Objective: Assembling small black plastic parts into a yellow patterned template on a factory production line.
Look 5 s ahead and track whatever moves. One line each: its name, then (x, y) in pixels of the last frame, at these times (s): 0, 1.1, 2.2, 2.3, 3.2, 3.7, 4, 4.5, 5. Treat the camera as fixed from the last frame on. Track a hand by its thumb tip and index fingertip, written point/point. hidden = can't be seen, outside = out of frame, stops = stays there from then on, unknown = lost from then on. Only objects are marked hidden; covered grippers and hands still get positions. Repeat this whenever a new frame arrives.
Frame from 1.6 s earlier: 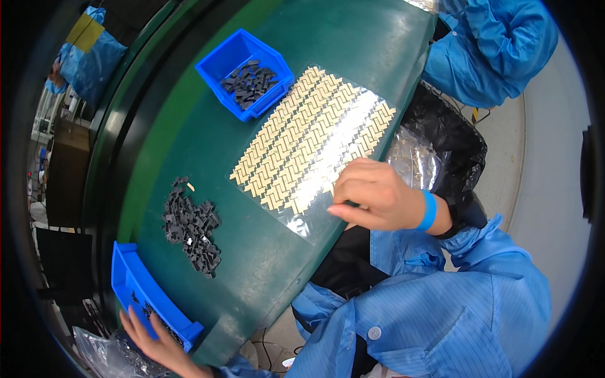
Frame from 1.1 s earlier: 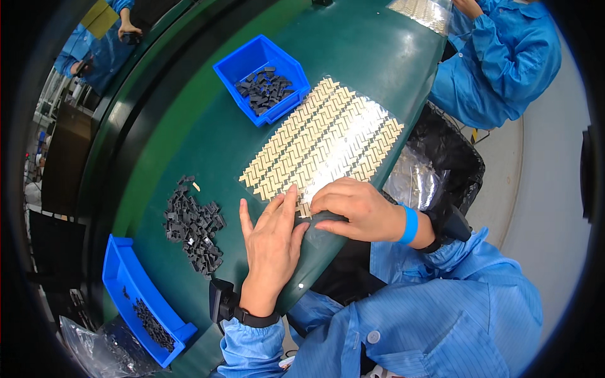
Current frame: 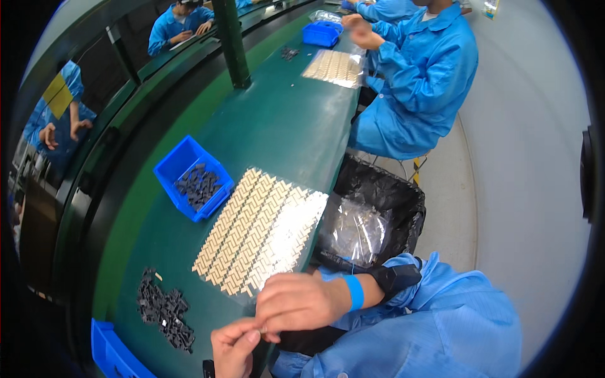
small yellow-backed black adhesive strip: (263, 329) (278, 335) (266, 329) (267, 328) (276, 340) (279, 344) (258, 301) (259, 298) (255, 334)
left hand: (259, 333)/(269, 327) (281, 340)/(282, 334) (268, 334)/(262, 326) (268, 334)/(262, 326) (273, 350)/(278, 347) (277, 352)/(284, 351) (237, 326)/(224, 318) (178, 313)/(175, 309) (248, 340)/(244, 323)
right hand: (279, 328)/(268, 323) (308, 283)/(308, 281) (279, 330)/(276, 326) (279, 332)/(274, 328) (338, 235)/(338, 232) (280, 342)/(282, 336) (268, 306)/(271, 299) (269, 297)/(272, 295) (264, 342)/(253, 329)

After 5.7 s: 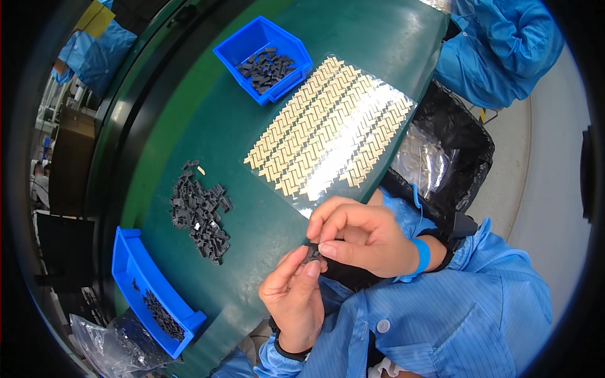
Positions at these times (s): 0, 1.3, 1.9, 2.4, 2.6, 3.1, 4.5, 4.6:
small black plastic part: (311, 254) (312, 257) (305, 258) (311, 263) (313, 265) (323, 271) hidden hidden
small yellow-backed black adhesive strip: hidden hidden hidden hidden hidden hidden (300, 185) (310, 176)
left hand: (312, 268)/(299, 247) (317, 270)/(305, 253) (303, 271)/(292, 254) (324, 269)/(299, 238) (317, 274)/(300, 249) (302, 289)/(305, 273) (305, 203)/(292, 165) (303, 205)/(290, 169)
right hand: (327, 255)/(323, 246) (320, 257)/(324, 252) (318, 260)/(317, 248) (325, 266)/(329, 261) (315, 272)/(322, 267) (329, 283)/(335, 250) (315, 191)/(310, 185) (319, 182)/(317, 176)

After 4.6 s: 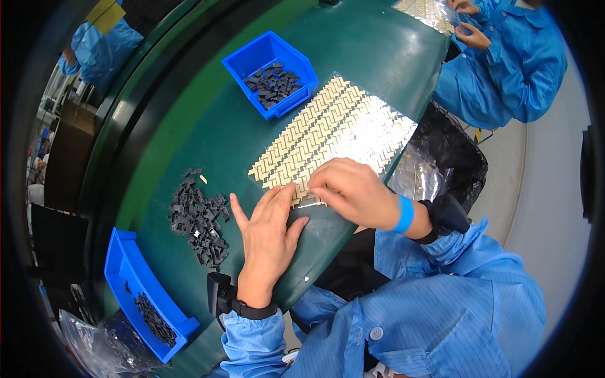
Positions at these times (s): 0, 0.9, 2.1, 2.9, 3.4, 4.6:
clear sheet of yellow adhesive strips: (333, 145) (334, 158) stops
small yellow-backed black adhesive strip: (309, 192) (317, 262) (323, 259) (316, 253) (320, 252) (327, 279)
left hand: (301, 219)/(291, 184) (312, 270)/(321, 262) (320, 267)/(326, 260) (311, 265)/(309, 253) (323, 261)/(325, 249) (316, 293)/(325, 293)
right hand: (318, 198)/(316, 192) (331, 273)/(327, 261) (456, 150)/(454, 145) (327, 264)/(326, 255) (331, 264)/(326, 256) (338, 275)/(334, 270)

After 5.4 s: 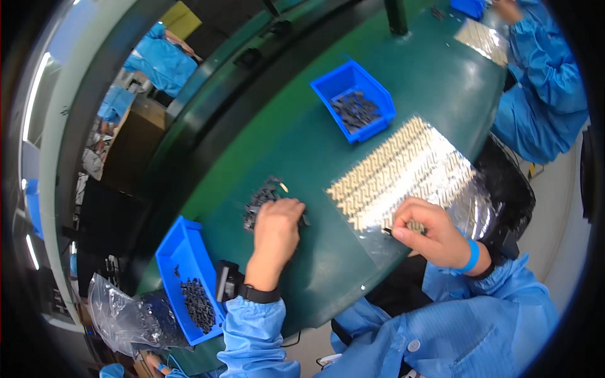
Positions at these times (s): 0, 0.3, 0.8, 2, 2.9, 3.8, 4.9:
small yellow-backed black adhesive strip: (387, 231) (391, 241) (365, 263) (367, 275) (369, 277) (368, 290) hidden
small black plastic part: hidden hidden (343, 286) (364, 281) (366, 283) (368, 292) hidden
left hand: (290, 213)/(294, 203) (299, 221)/(303, 211) (326, 281)/(336, 273) (364, 294)/(359, 273) (366, 295)/(363, 277) (366, 300)/(353, 279) (366, 295)/(377, 278)
right hand: (399, 235)/(401, 234) (400, 244)/(403, 242) (377, 285)/(375, 259) (378, 283)/(377, 279) (375, 288)/(379, 282) (378, 293)/(375, 284) (379, 291)/(385, 283)

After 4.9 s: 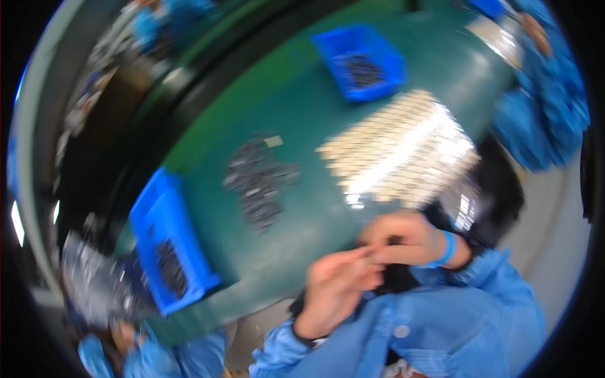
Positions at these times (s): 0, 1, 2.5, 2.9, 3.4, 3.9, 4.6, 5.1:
clear sheet of yellow adhesive strips: (399, 154) (399, 154) (417, 141) (420, 144) (417, 139) (416, 139) (416, 146) (416, 146)
small yellow-backed black adhesive strip: hidden hidden hidden hidden hidden hidden (390, 237) (369, 228)
left hand: (360, 262)/(373, 244) (153, 261)/(146, 253) (375, 199)/(381, 163) (385, 201)/(389, 169) (383, 199)/(386, 167) (388, 207)/(388, 175) (378, 241)/(387, 236) (365, 240)/(370, 227)
right hand: (375, 259)/(381, 252) (442, 197)/(449, 197) (392, 196)/(396, 185) (399, 195)/(403, 189) (400, 184)/(401, 182) (415, 181)/(418, 178) (396, 233)/(399, 214) (383, 233)/(384, 220)

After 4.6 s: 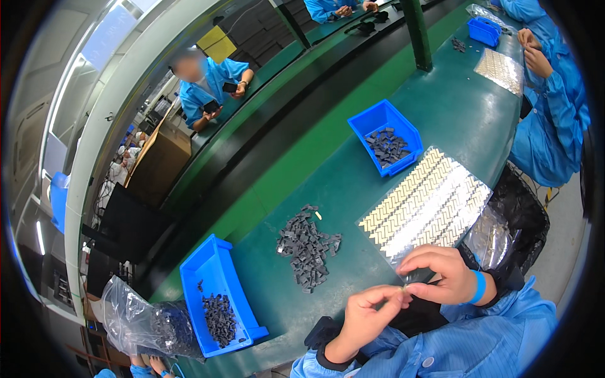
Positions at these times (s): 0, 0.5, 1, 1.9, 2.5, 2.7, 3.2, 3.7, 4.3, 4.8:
small yellow-backed black adhesive strip: (405, 289) (385, 285) (396, 295) (394, 287) (388, 289) (393, 287) (386, 287) (393, 285) (399, 280) (401, 281)
left hand: (396, 294)/(404, 289) (383, 295)/(388, 284) (391, 299)/(393, 296) (391, 296)/(396, 290) (389, 294)/(386, 285) (391, 294)/(391, 285) (382, 291)/(385, 282) (390, 291)/(394, 283) (397, 288)/(400, 279) (399, 288)/(403, 279)
right hand: (408, 286)/(408, 271) (397, 287)/(396, 277) (406, 294)/(407, 289) (404, 292)/(404, 284) (398, 293)/(394, 285) (399, 291)/(396, 285) (407, 284)/(403, 280) (403, 289)/(397, 283) (408, 286)/(402, 281) (407, 288)/(403, 284)

